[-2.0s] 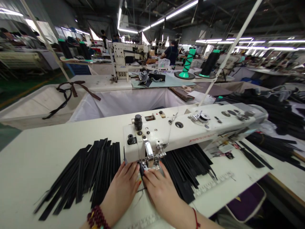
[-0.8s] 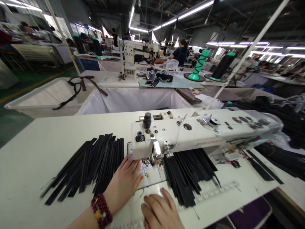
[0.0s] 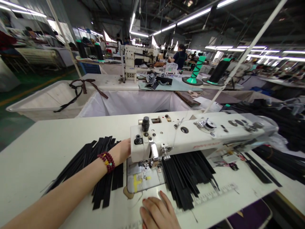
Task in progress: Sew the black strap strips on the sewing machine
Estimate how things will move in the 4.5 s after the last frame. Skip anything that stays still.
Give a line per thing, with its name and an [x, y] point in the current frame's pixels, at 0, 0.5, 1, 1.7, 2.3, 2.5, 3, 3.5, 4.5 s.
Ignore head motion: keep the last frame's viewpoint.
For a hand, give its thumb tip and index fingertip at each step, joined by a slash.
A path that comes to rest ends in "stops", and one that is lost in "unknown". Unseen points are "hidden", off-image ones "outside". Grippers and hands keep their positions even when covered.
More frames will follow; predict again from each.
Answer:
black strap strip: hidden [113, 160] [145, 192] [145, 191] [146, 194] [146, 193] [144, 178] [143, 171] hidden
right hand: [146, 219]/[141, 212] [143, 222]/[139, 218] [153, 227]/[146, 218] [147, 217]/[144, 210] outside/[148, 223] outside/[148, 219] [148, 202]/[145, 195] [148, 184]/[142, 178] [177, 202]/[168, 194]

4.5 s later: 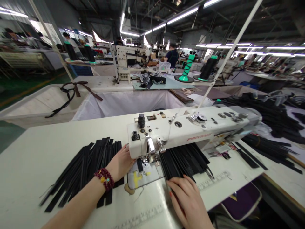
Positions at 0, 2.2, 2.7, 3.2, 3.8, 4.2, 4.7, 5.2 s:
black strap strip: [166, 173] [177, 200] [155, 197] [148, 193] [146, 185] [146, 185] [146, 184] [143, 172]
right hand: [175, 192]/[167, 185] [198, 224]/[190, 222] unknown

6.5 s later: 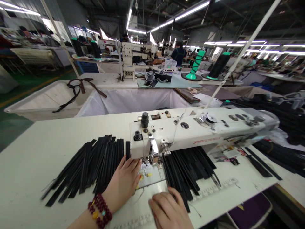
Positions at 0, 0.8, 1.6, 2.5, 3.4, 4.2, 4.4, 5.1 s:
black strap strip: hidden [125, 152] [147, 191] [148, 193] [145, 175] [143, 166] [139, 163] [123, 153]
left hand: [139, 174]/[141, 169] [117, 147]/[119, 150] [140, 187]/[144, 173] [141, 190]/[145, 176] [141, 177]/[142, 169] [139, 175]/[141, 170] [134, 162]/[137, 166] [130, 188]/[137, 175]
right hand: [158, 206]/[151, 202] [159, 208]/[152, 206] [154, 212]/[146, 203] [153, 221]/[149, 215] [144, 198]/[146, 186] [146, 172]/[142, 166] [147, 177]/[144, 175] [180, 202]/[179, 189]

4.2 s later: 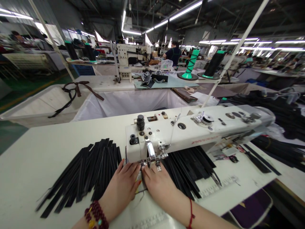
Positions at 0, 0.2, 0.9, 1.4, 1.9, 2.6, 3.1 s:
black strap strip: [142, 169] [138, 166] [121, 156] stops
black strap strip: hidden hidden [178, 189] [165, 199] [149, 194] stops
left hand: [139, 179]/[140, 173] [132, 165]/[136, 169] [129, 192]/[136, 179] [132, 189]/[141, 177] [136, 190]/[144, 176] [142, 186]/[143, 173] [139, 189]/[144, 175]
right hand: [146, 175]/[141, 169] [146, 180]/[143, 178] [180, 204]/[180, 191] [183, 223]/[175, 206] [154, 215]/[150, 200] [152, 214]/[147, 197] outside/[152, 219]

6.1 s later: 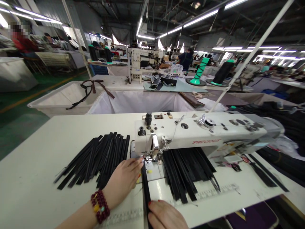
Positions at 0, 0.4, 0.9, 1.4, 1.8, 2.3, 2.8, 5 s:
black strap strip: [146, 187] [147, 182] [146, 180] [146, 180] [146, 172] [145, 166] [145, 163] [130, 146]
left hand: [137, 171]/[144, 164] [139, 179]/[144, 168] [140, 178]/[144, 167] [141, 181]/[145, 169] [140, 174]/[143, 164] [140, 172]/[143, 165] [141, 170]/[142, 166] [139, 179]/[144, 168]

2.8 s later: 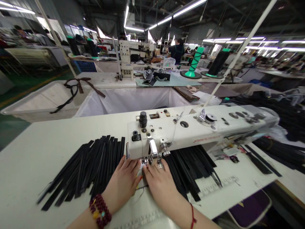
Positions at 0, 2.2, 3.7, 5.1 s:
black strap strip: [143, 166] [126, 149] stops
black strap strip: hidden [148, 193] [146, 181] hidden
left hand: [140, 174]/[141, 168] [138, 184]/[143, 171] [141, 178]/[142, 167] unknown
right hand: [149, 172]/[143, 168] [161, 212]/[153, 206] [145, 216]/[148, 203] [145, 179]/[142, 174]

